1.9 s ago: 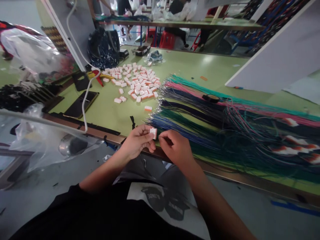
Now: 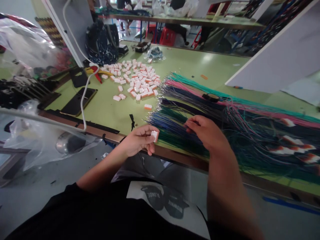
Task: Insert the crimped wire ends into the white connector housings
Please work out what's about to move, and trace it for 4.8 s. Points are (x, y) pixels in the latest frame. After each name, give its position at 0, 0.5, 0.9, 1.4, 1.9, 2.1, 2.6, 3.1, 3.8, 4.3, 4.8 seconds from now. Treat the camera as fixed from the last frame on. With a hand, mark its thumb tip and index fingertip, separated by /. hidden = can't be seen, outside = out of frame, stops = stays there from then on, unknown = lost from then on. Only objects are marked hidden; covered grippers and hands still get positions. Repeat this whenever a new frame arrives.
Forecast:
blue crimped wire: (186, 125) (174, 131) (163, 137) (160, 136) (159, 138) (159, 138) (169, 145) hidden hidden hidden hidden
green crimped wire: hidden hidden hidden hidden hidden hidden (185, 122) (163, 127) (162, 136) (162, 137) (160, 138)
right hand: (185, 122)/(184, 125) (158, 131)/(151, 132) (167, 137)/(165, 141) (165, 137)/(163, 143) (161, 138)/(160, 143) (160, 139)/(159, 143) (189, 121)/(188, 124) (169, 127)/(164, 129) (166, 136)/(165, 141) (166, 136)/(166, 142) (162, 138)/(161, 143)

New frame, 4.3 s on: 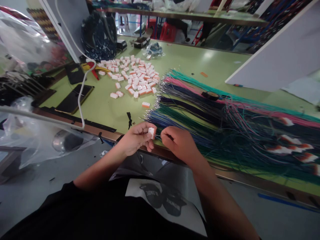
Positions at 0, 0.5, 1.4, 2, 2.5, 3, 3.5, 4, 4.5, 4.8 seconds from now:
white and orange connector housing: (152, 133) (153, 134) (155, 137) (154, 135) (153, 133) (153, 133) (154, 132) (155, 134) (159, 139) (160, 139)
black crimped wire: hidden hidden (187, 109) (184, 107) (162, 131) (162, 134) (160, 134) (160, 136) hidden hidden
left hand: (155, 134)/(154, 130) (158, 137)/(155, 132) (159, 139)/(157, 135) (159, 138)/(157, 133) (157, 135)/(155, 130) (157, 135)/(155, 131) (157, 134)/(156, 130) (159, 134)/(157, 132) (165, 143)/(163, 139) (164, 142)/(163, 138)
right hand: (164, 135)/(163, 141) (159, 136)/(159, 141) (189, 113)/(183, 114) (189, 107)/(185, 107) (166, 132)/(163, 135) (167, 134)/(166, 139) (165, 134)/(163, 140) (161, 135)/(160, 140) (189, 106)/(184, 109) (195, 101)/(190, 102)

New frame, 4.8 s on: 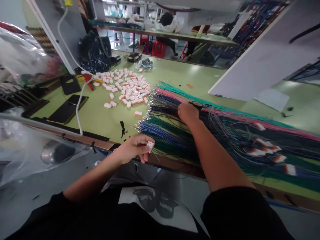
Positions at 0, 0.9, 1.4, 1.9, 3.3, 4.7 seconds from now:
white and orange connector housing: (150, 146) (152, 135) (151, 135) (152, 136) (158, 128) (159, 130)
dark crimped wire: (178, 109) (159, 133) (159, 134) (157, 136) hidden hidden
left hand: (154, 149)/(153, 145) (153, 137)/(154, 131) (154, 137)/(155, 132) (156, 137)/(155, 133) (161, 131)/(161, 125) (164, 132)/(163, 127)
right hand: (182, 109)/(178, 111) (162, 133)/(159, 136) (162, 134)/(161, 138) (158, 137)/(157, 141) (168, 125)/(165, 128) (168, 129)/(169, 135)

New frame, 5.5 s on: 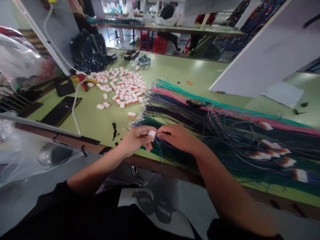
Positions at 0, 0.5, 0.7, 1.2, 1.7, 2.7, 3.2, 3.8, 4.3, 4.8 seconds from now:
white and orange connector housing: (152, 135) (153, 120) stops
black tape roll: (194, 103) (192, 101) (206, 89) stops
pink crimped wire: hidden hidden hidden (187, 101) (210, 105) (191, 113) (197, 113) (197, 113) (191, 116) (192, 118)
left hand: (155, 137)/(157, 132) (156, 121)/(158, 118) (156, 123)/(157, 119) (159, 123)/(158, 123) (158, 124)/(158, 121) (154, 123)/(157, 117) (154, 123)/(156, 117) (155, 123)/(157, 118) (155, 123)/(158, 118) (156, 123)/(159, 120)
right hand: (160, 132)/(158, 136) (196, 104)/(193, 105) (207, 96)/(206, 97) (190, 99)/(189, 101) (203, 89)/(198, 89) (160, 118)/(156, 118) (165, 119)/(164, 122) (165, 120)/(164, 123) (161, 119)/(160, 121) (159, 120)/(158, 122)

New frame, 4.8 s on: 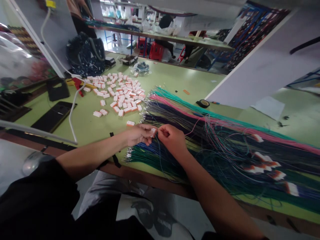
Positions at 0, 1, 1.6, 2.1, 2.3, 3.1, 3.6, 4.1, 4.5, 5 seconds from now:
white and orange connector housing: (154, 132) (155, 133) (155, 133) (155, 132) (154, 131) (153, 128) (153, 128) (153, 131) (153, 131) (183, 116)
teal crimped wire: hidden (194, 106) (209, 102) (216, 94) (174, 108) (162, 127) (161, 128) (157, 131) (158, 130) hidden
left hand: (155, 134)/(159, 131) (158, 135)/(159, 132) (157, 136)/(157, 132) (158, 135)/(157, 132) (155, 135)/(157, 129) (154, 129)/(156, 125) (154, 129)/(156, 125) (160, 132)/(157, 129) (159, 131)/(158, 128) (181, 121)/(192, 114)
right hand: (159, 131)/(157, 132) (196, 107)/(193, 108) (213, 98)/(209, 96) (214, 91)/(205, 94) (175, 110)/(173, 109) (164, 128)/(163, 132) (162, 129)/(162, 133) (159, 130)/(158, 134) (160, 128)/(159, 133) (165, 131)/(164, 130)

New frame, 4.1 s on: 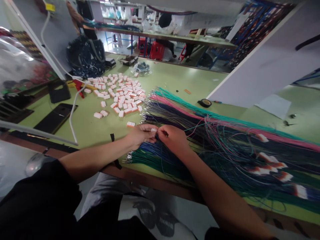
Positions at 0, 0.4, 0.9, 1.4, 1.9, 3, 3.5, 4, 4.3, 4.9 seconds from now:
white and orange connector housing: (154, 132) (154, 132) (183, 116) (195, 101) (206, 116) (201, 113) (196, 108) (199, 109) (203, 110) (205, 110)
black tape roll: (205, 103) (205, 103) (205, 103) (205, 103) (205, 103) (205, 103) (205, 102) (206, 123) (198, 125) (199, 123)
pink crimped wire: (192, 132) (193, 133) (195, 133) (197, 132) (198, 132) (200, 139) (201, 136) (200, 139) (197, 141) (195, 141)
left hand: (160, 132)/(158, 130) (159, 132)/(159, 129) (182, 122)/(193, 114) (197, 111)/(193, 114) (196, 124)/(195, 127) (192, 125)/(192, 123) (191, 121)/(189, 119) (193, 121)/(190, 119) (193, 124)/(193, 120) (196, 120)/(196, 121)
right hand: (160, 130)/(158, 135) (160, 129)/(159, 134) (166, 131)/(165, 130) (182, 116)/(173, 121) (207, 115)/(201, 114) unknown

